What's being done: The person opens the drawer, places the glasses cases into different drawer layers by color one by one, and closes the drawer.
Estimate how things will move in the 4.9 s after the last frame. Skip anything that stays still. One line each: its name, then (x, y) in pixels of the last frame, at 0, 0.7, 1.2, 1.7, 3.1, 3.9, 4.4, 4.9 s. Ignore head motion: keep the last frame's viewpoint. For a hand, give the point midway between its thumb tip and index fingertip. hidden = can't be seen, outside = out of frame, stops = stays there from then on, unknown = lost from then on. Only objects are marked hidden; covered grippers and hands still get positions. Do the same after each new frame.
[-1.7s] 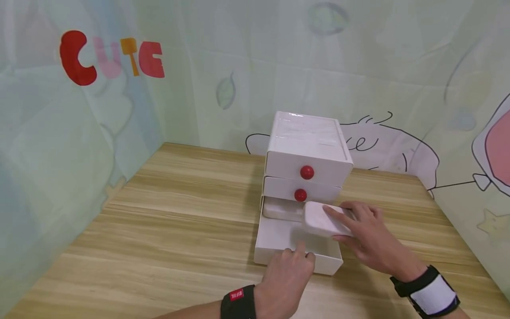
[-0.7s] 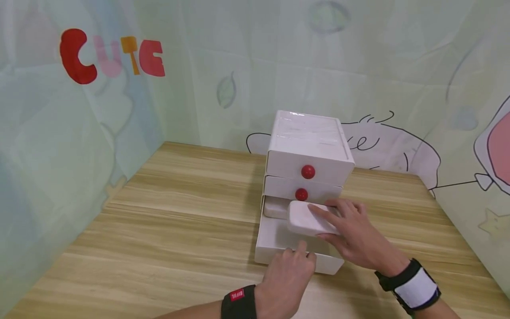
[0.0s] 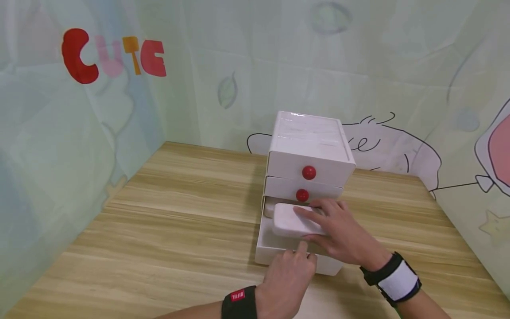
white glasses case: (303, 221) (296, 225) (296, 229) (295, 231) (296, 232) (296, 232) (296, 229) (296, 226)
right hand: (290, 225) (282, 229) (282, 232) (282, 234) (317, 185) (331, 160) stops

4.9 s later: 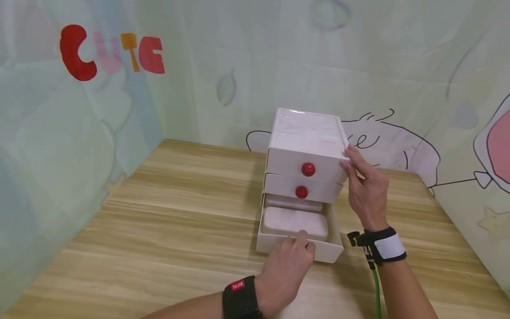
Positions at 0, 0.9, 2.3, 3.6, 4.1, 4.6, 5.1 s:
white glasses case: (296, 222) (295, 215) (295, 209) (294, 204) (295, 203) hidden hidden
white plastic drawer: (299, 236) (298, 230) (296, 221) (296, 215) (297, 213) (297, 210) (297, 208)
left hand: (290, 255) (289, 247) (288, 233) (290, 225) (292, 222) (291, 217) (288, 214)

